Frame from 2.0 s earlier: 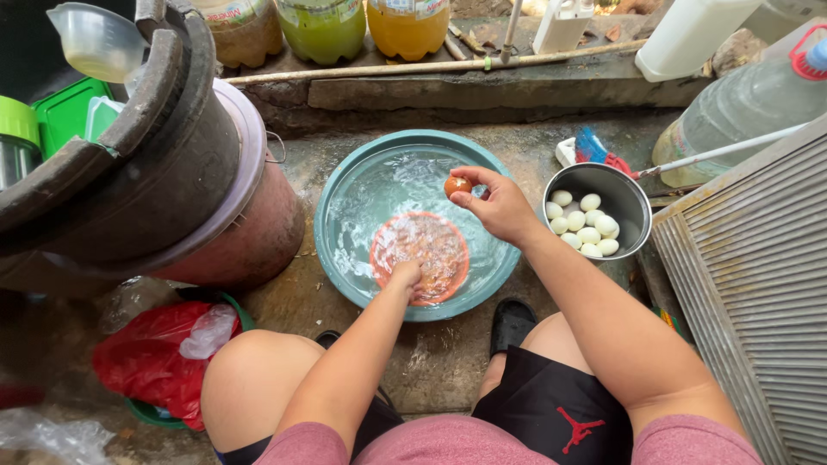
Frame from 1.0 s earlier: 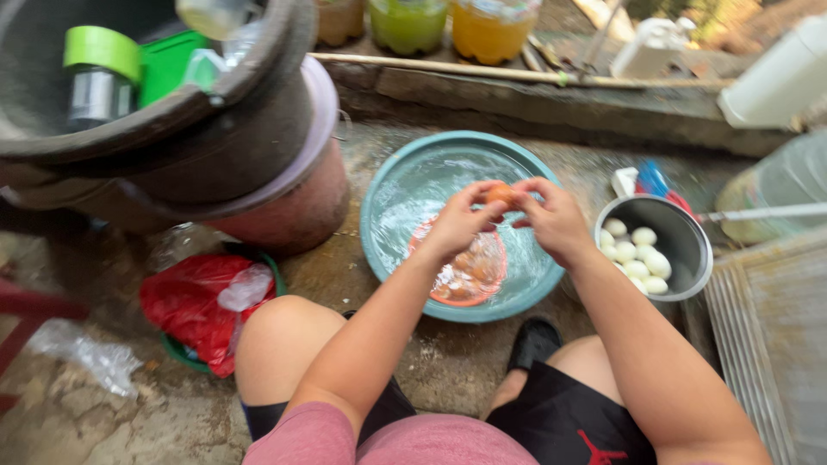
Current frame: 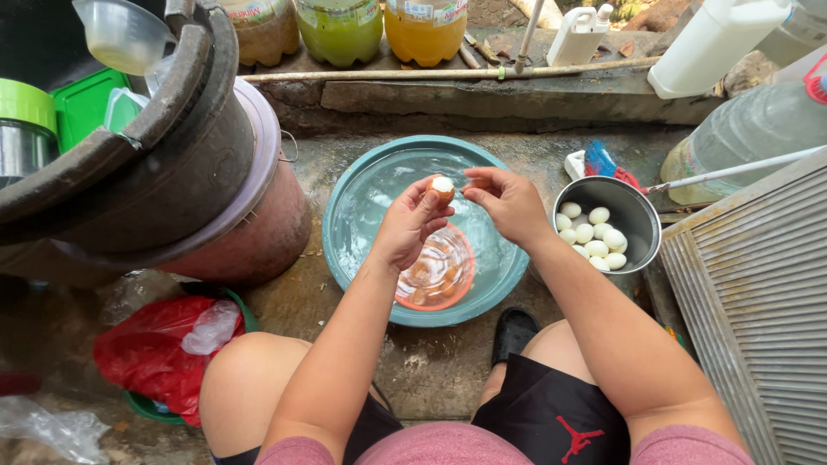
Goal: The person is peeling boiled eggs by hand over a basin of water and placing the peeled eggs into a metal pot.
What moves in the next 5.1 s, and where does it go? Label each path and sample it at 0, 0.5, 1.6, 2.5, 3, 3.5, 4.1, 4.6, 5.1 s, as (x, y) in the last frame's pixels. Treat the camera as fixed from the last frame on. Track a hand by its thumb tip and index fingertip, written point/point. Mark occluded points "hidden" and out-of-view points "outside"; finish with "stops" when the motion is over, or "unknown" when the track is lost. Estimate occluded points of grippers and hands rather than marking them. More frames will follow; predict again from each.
boiled egg: (441, 190) (445, 197) (444, 195) (461, 200) (460, 196) (456, 203) (443, 199) (462, 207) (453, 200)
left hand: (432, 192)/(441, 180) (450, 207)/(441, 181) (431, 188)/(449, 192) (461, 205)/(460, 195) (457, 204)/(462, 179) (447, 206)/(458, 183) (449, 206)/(442, 183) (469, 216)/(464, 189) (466, 215)/(458, 184)
right hand: (470, 193)/(466, 179) (459, 207)/(462, 202) (463, 196)/(465, 194) (476, 182)/(465, 190) (483, 177)/(478, 180) (501, 167)/(496, 167) (467, 194)/(461, 181) (477, 185)/(479, 183) (467, 194)/(461, 188)

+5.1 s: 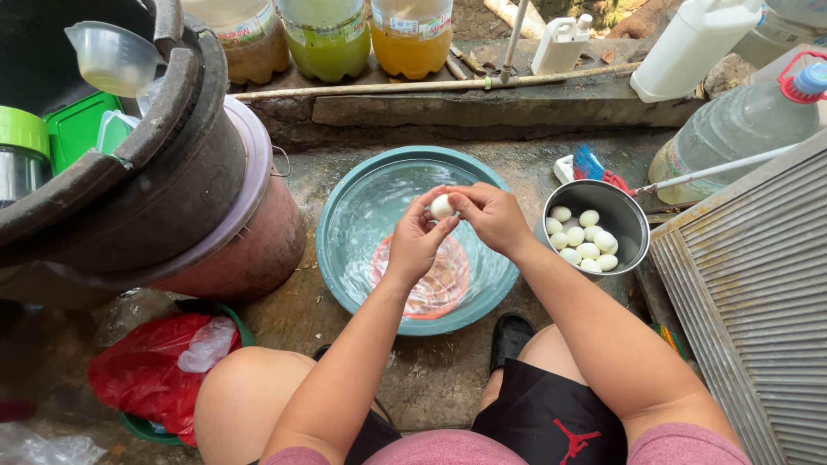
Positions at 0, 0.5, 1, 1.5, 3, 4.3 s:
left hand: (454, 220)/(445, 190) (453, 222)/(450, 190) (458, 220)/(448, 193) (451, 218)/(445, 190) (428, 230)/(418, 212) (426, 278)/(427, 277)
right hand: (455, 201)/(449, 195) (467, 189)/(464, 191) (453, 197)/(447, 197) (469, 178)/(465, 188) (454, 203)/(447, 199) (443, 286)/(441, 279)

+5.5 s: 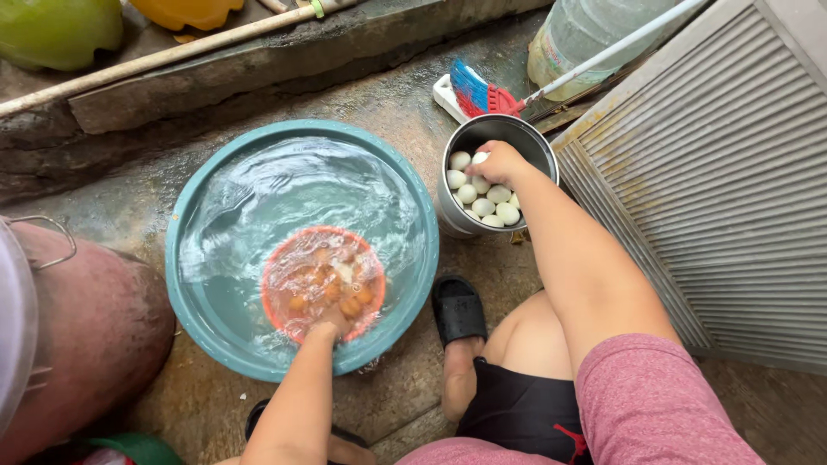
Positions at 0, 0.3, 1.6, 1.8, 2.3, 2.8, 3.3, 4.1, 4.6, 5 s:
boiled egg: hidden hidden (307, 261) (302, 259) (312, 246) (320, 245) stops
left hand: (350, 303)/(341, 292) (365, 305)/(355, 284) (281, 243)/(295, 236) (276, 241)/(291, 232) (281, 226)/(313, 215) (283, 232)/(315, 217) (283, 236)/(317, 214) (286, 238)/(316, 220) (285, 238)/(311, 223) (288, 237)/(319, 219)
right hand: (467, 172)/(477, 156) (490, 155)/(511, 145) (294, 279)/(277, 237) (289, 294)/(266, 267) (296, 286)/(277, 266) (304, 286)/(282, 262) (302, 284)/(269, 261) (296, 299)/(264, 271) (302, 285)/(278, 260) (305, 290)/(283, 268)

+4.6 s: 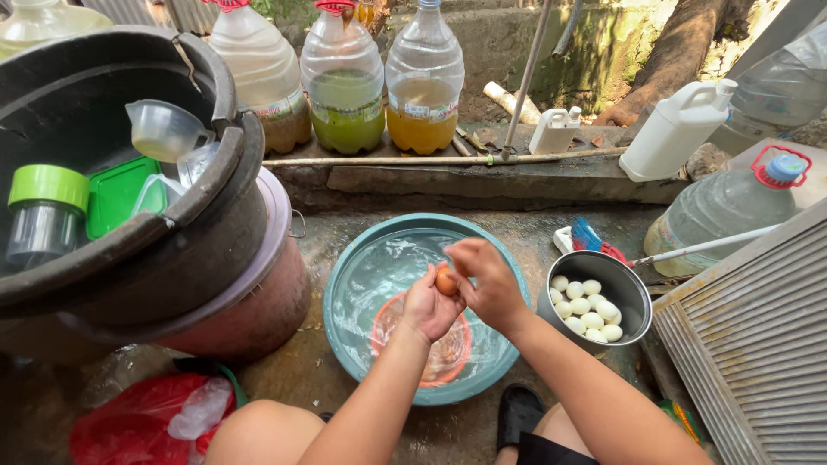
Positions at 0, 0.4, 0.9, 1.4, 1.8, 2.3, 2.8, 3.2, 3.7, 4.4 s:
boiled egg: hidden (455, 271) (452, 270) (459, 252) (454, 259) (468, 263) (440, 254) (457, 263) (455, 268) (464, 269)
left hand: (428, 265)/(449, 261) (430, 265)/(454, 262) (436, 272)/(449, 272) (424, 308)/(425, 306) (451, 259)/(453, 245) (458, 268)/(461, 249) (424, 256)/(435, 241) (442, 261)/(460, 255) (444, 263)/(455, 247) (447, 264)/(466, 255)
right hand: (450, 273)/(449, 250) (446, 283)/(440, 264) (451, 276)/(450, 254) (464, 261)/(462, 240) (467, 254)/(463, 249) (484, 238)/(482, 237) (464, 271)/(457, 264) (468, 249)/(460, 248) (485, 237)/(480, 234) (472, 247)/(471, 245)

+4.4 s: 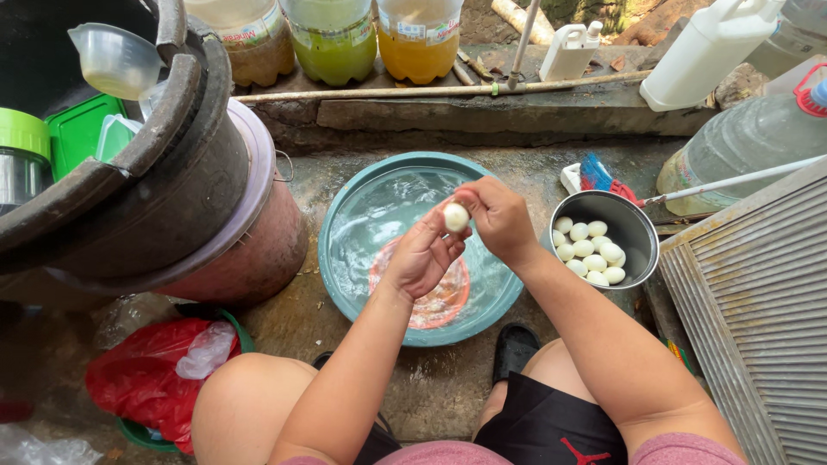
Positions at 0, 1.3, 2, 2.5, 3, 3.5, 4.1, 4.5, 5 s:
boiled egg: (455, 217) (438, 213) (458, 223) (438, 214) (427, 225) (425, 247) (424, 268) (423, 279) (548, 216)
left hand: (437, 213)/(458, 202) (428, 208)/(437, 201) (446, 224)/(460, 203) (427, 211)/(435, 206) (414, 213)/(424, 205) (419, 300)/(410, 287) (418, 278)/(417, 286) (411, 255)/(427, 261) (418, 284)/(406, 277)
right hand: (462, 194)/(462, 191) (459, 209)/(446, 201) (470, 186)/(469, 187) (450, 211)/(442, 199) (474, 180)/(458, 183) (437, 291)/(441, 292) (450, 299)/(445, 296) (424, 287)/(413, 264) (540, 234)/(546, 222)

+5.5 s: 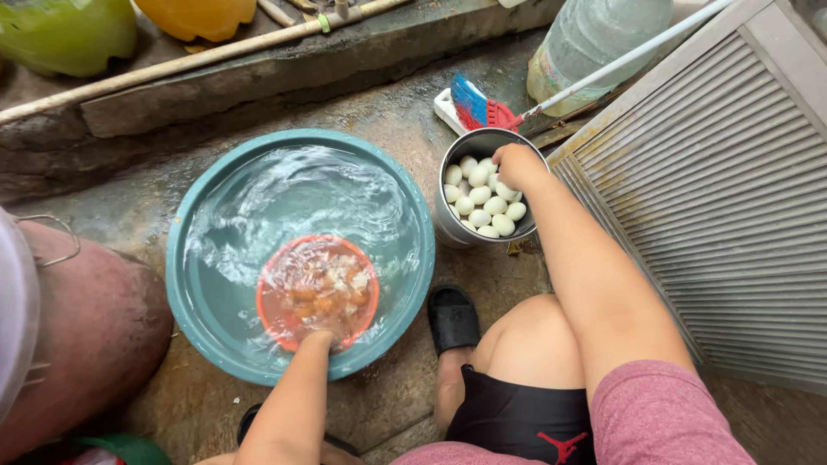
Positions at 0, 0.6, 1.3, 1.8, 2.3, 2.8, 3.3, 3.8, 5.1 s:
boiled egg: hidden hidden (353, 278) (326, 260) (310, 280) (327, 283) (342, 268) (344, 299) (309, 278)
boiled egg: hidden hidden hidden (320, 277) (319, 261) (326, 264) (340, 262) (335, 269) (316, 261)
left hand: (353, 330)/(344, 336) (343, 306)/(330, 308) (362, 283)/(360, 285) (307, 258)/(317, 239) (302, 245)/(328, 232) (309, 243)/(337, 229) (308, 237)/(343, 236) (295, 243)/(340, 240) (290, 243)/(318, 230)
right hand: (503, 177)/(493, 162) (500, 165)/(505, 157) (416, 214)/(384, 200) (338, 247)/(322, 221) (321, 294)/(309, 261) (332, 303)/(306, 272) (332, 296)/(316, 253) (332, 323)/(312, 296) (313, 309)/(294, 273)

